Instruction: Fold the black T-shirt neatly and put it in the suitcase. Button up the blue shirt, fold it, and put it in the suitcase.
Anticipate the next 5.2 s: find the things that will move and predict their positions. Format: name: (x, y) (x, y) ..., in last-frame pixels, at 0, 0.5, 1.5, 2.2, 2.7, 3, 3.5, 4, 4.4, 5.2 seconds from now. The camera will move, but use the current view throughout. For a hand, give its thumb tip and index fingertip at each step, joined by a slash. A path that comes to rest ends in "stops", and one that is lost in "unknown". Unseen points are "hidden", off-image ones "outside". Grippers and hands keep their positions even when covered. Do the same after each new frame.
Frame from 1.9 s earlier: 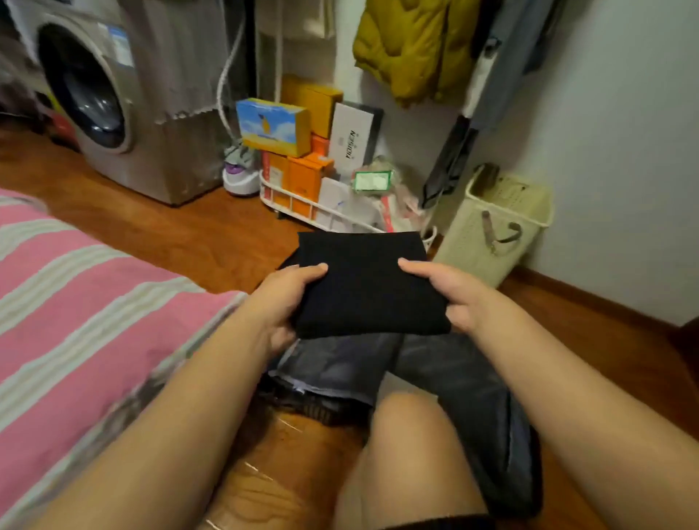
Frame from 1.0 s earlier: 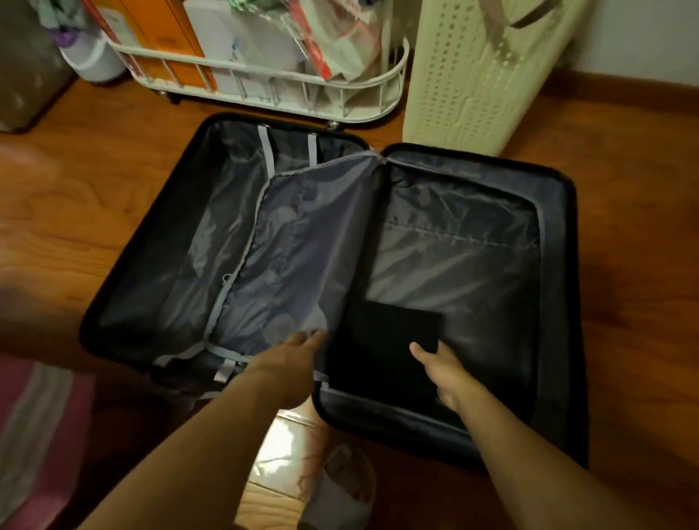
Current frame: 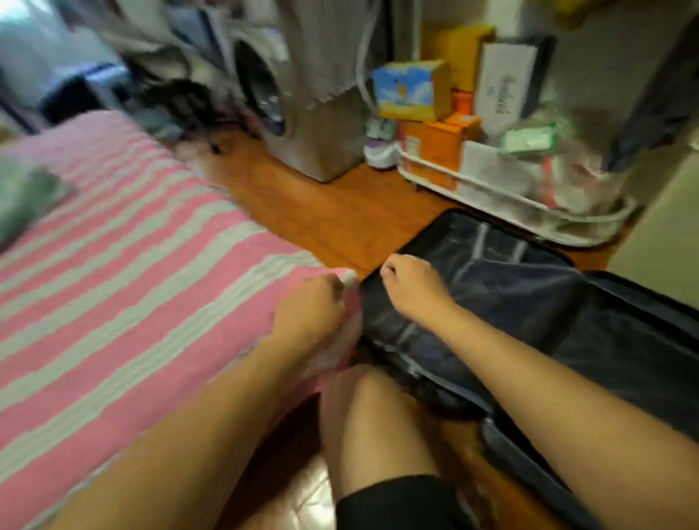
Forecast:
light blue button-up shirt: hidden outside outside outside outside (11, 348) (109, 300) outside outside hidden
left hand: (338, 294)/(341, 293) outside outside outside (64, 408)/(82, 402) outside (45, 359)/(63, 349) outside (113, 448)/(86, 413) unknown
right hand: (388, 268)/(385, 279) outside outside (142, 252)/(161, 244) (47, 292)/(92, 249) (105, 289)/(122, 239) (216, 177)/(219, 174) (39, 430)/(24, 430) (87, 371)/(98, 333) outside

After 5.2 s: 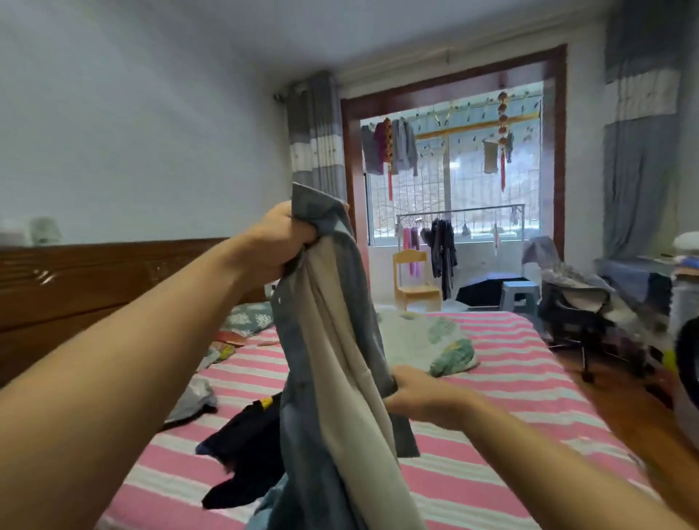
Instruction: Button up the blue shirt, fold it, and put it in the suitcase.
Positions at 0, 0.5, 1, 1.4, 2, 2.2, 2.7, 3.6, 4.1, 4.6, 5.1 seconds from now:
light blue button-up shirt: (339, 399) (384, 344) (447, 472) outside (516, 500) (523, 525) outside outside outside outside outside
left hand: (319, 239)/(336, 235) (267, 189)/(266, 194) (320, 282)/(323, 254) (349, 328)/(360, 336) (430, 291)/(432, 290) (477, 338)/(492, 335) (470, 529)/(458, 477) (480, 482)/(466, 477) (462, 485)/(470, 487) (469, 488)/(469, 492) (474, 486)/(477, 490)
right hand: (379, 420)/(368, 409) (500, 153)/(494, 165) (593, 290)/(581, 271) (521, 392)/(569, 403) (586, 290)/(582, 285) (537, 323)/(535, 322) (522, 528)/(534, 510) (504, 499)/(505, 499) outside/(529, 515) (536, 484)/(544, 493) (489, 504)/(483, 497)

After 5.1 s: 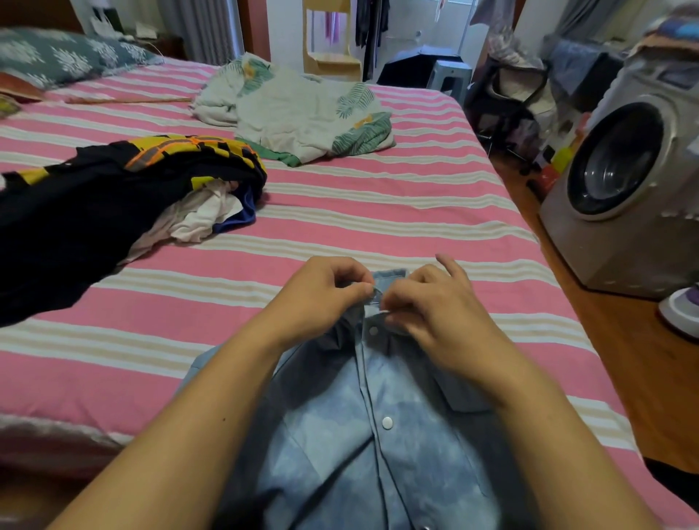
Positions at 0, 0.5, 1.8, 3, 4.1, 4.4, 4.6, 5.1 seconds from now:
light blue button-up shirt: (371, 426) (371, 431) (373, 428) (388, 420) (386, 434) (392, 425) (397, 429) (395, 435)
left hand: (370, 288)/(374, 293) (373, 302)/(379, 312) (384, 262)/(378, 245) (394, 323)/(398, 322) (391, 340)/(404, 338) (393, 327)/(412, 317) (395, 358)/(406, 322) (417, 390)/(411, 395)
right hand: (389, 310)/(381, 302) (380, 316)/(379, 308) (372, 354)/(389, 299) (393, 323)/(395, 320) (395, 339)/(389, 337) (397, 339)/(389, 303) (433, 357)/(426, 327) (472, 313)/(487, 324)

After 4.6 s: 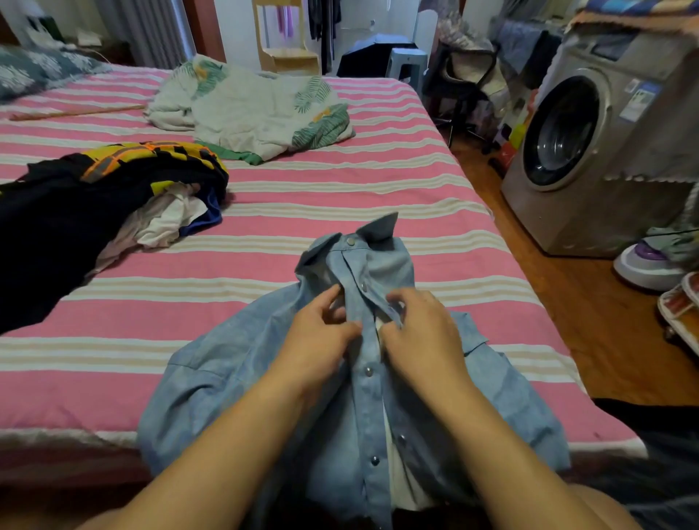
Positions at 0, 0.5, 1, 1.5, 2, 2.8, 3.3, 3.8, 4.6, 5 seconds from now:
light blue button-up shirt: (364, 388) (361, 393) (361, 393) (355, 389) (365, 383) (362, 386) (372, 386) (359, 360) (341, 323) (337, 317)
left hand: (356, 326)/(363, 293) (379, 352)/(375, 358) (367, 334)/(351, 354) (335, 312)/(326, 346) (375, 304)/(359, 335) (365, 317)/(381, 331) (371, 311)/(360, 356) (219, 249)/(219, 261) (207, 310)/(215, 284) (360, 310)/(348, 319)
right hand: (391, 322)/(384, 297) (417, 277)/(431, 285) (380, 349)/(389, 351) (445, 320)/(435, 311) (405, 323)/(392, 280) (369, 332)/(368, 321) (421, 272)/(411, 292) (426, 241)/(424, 247) (428, 317)/(426, 304) (399, 283)/(401, 302)

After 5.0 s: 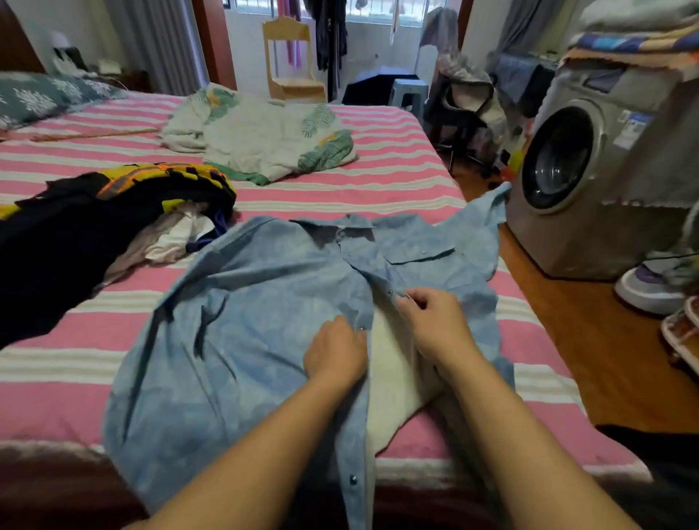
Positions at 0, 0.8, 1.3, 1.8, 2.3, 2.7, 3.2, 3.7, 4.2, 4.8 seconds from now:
light blue button-up shirt: (339, 333) (335, 325) (333, 324) (336, 331) (334, 334) (332, 333) (331, 331) (337, 337) (334, 348) (332, 352)
left hand: (362, 327)/(350, 336) (354, 317)/(362, 318) (351, 315)/(359, 314) (387, 406)/(345, 388) (374, 385)/(373, 377) (371, 382)/(356, 413) (366, 390)/(361, 409) (345, 463)/(309, 458) (381, 459)/(349, 488) (380, 486)/(350, 526)
right hand: (400, 301)/(402, 319) (369, 315)/(359, 308) (372, 338)/(360, 302) (437, 377)/(430, 366) (387, 373)/(385, 367) (374, 381)/(372, 370) (381, 394)/(376, 400) (490, 369)/(475, 359) (382, 441)/(386, 448) (386, 490)/(379, 478)

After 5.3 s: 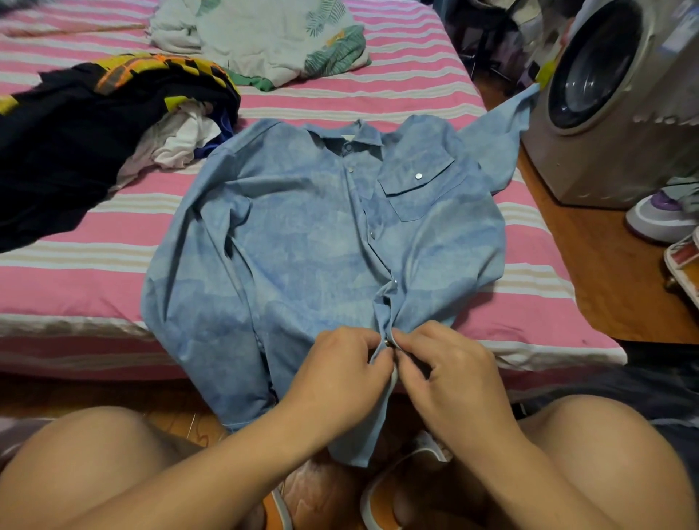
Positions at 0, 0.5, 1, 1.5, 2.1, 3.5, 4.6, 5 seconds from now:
light blue button-up shirt: (346, 242) (347, 242) (350, 255) (349, 234) outside hidden hidden hidden
left hand: (391, 344)/(390, 374) (386, 341)/(374, 373) (282, 184)/(283, 188) (256, 164)/(241, 166) outside unknown
right hand: (398, 347)/(386, 338) (397, 349)/(385, 341) (416, 171)/(407, 176) (399, 153)/(409, 142) outside unknown

